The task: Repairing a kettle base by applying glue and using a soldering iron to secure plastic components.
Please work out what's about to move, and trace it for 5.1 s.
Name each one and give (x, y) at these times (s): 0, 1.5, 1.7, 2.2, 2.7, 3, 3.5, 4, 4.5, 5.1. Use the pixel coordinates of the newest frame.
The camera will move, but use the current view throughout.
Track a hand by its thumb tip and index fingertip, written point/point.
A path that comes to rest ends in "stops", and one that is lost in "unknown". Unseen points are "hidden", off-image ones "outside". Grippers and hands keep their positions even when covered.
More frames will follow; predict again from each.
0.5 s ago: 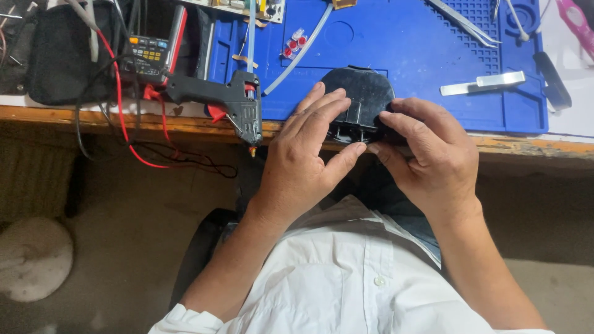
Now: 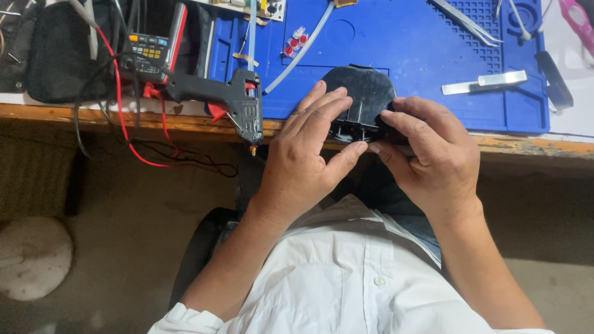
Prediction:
left hand: (362, 144)/(350, 103) (363, 140)/(348, 101) (363, 138)/(347, 105) (360, 133)/(348, 110) stops
right hand: (373, 137)/(387, 114) (377, 143)/(388, 120) (374, 149)/(389, 126) (382, 165)/(395, 137) (383, 167)/(397, 138) stops

